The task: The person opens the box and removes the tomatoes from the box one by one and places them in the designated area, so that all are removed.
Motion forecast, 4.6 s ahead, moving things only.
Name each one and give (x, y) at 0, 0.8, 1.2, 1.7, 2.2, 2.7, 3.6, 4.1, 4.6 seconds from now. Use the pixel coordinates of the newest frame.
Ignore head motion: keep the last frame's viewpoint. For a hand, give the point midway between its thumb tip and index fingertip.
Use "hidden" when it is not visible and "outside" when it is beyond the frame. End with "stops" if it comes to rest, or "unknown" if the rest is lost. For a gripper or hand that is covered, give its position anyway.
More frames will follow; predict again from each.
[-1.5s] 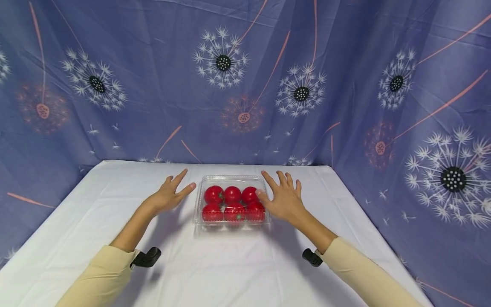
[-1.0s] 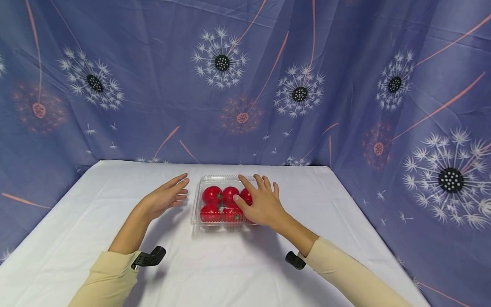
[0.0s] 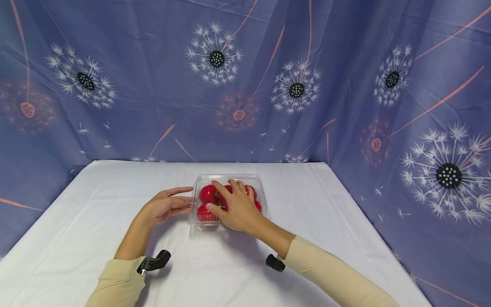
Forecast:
right hand: (208, 195) (199, 208) (198, 211) (197, 211) (197, 212) (197, 212) (195, 211) stops

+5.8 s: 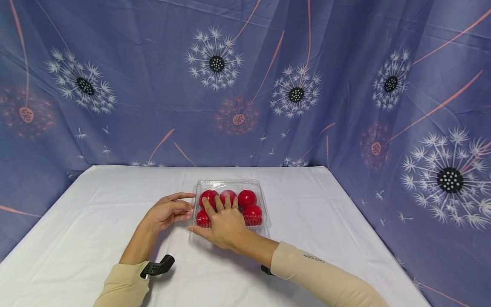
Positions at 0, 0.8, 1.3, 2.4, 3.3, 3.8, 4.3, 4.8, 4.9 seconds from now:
clear plastic clamshell box: (229, 206) (229, 207) (229, 206) (230, 205) (228, 201) (228, 199) (228, 197) (228, 193) (227, 192)
right hand: (195, 215) (196, 216) (195, 216) (198, 214) (232, 209) (242, 199) (249, 177) (260, 160) (261, 160)

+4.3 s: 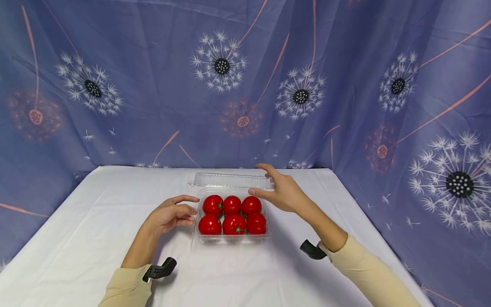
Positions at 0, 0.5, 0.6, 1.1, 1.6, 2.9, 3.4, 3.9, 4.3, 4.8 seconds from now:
right hand: (253, 179) (264, 162) (266, 162) (265, 166) (264, 172) (265, 177) (245, 176) (217, 198) (211, 216) (211, 229)

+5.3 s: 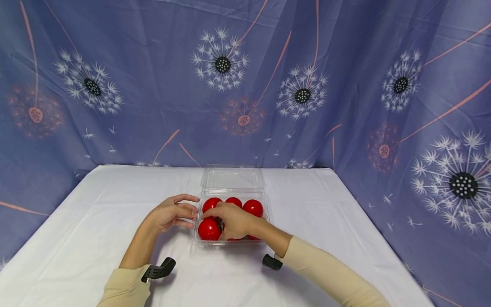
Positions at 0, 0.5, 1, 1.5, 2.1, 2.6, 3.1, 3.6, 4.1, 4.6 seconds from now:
red tomato: (209, 229) (210, 227) (208, 225) (207, 221) (208, 215) (223, 197) (247, 185) (267, 179) (280, 179) (287, 183)
right hand: (208, 232) (209, 231) (208, 230) (207, 228) (206, 220) (222, 199) (246, 185) (265, 179) (281, 178) (287, 181)

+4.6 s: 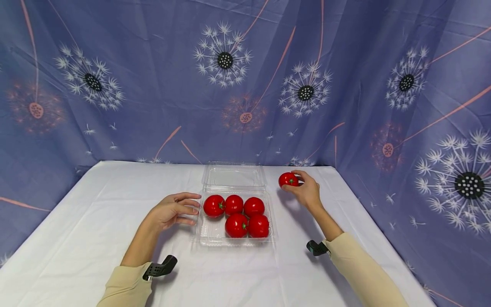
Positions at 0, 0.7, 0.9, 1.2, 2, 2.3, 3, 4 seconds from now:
right hand: (289, 180) (293, 183) (293, 183) (292, 183) (291, 183) (291, 183) (291, 180) (234, 186)

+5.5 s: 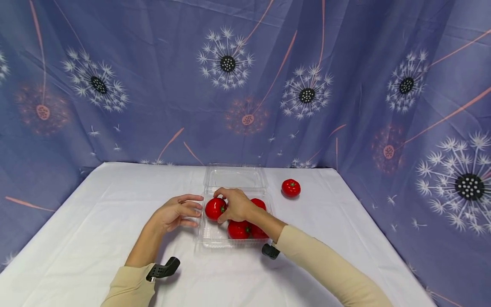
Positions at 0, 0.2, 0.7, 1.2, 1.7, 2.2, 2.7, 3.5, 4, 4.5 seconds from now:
red tomato: (216, 209) (216, 209) (215, 209) (216, 208) (216, 208) (216, 204) (220, 195) (246, 183) (268, 175) (293, 175)
right hand: (214, 211) (214, 212) (213, 212) (213, 212) (213, 212) (213, 208) (218, 198) (244, 185) (267, 175) (293, 173)

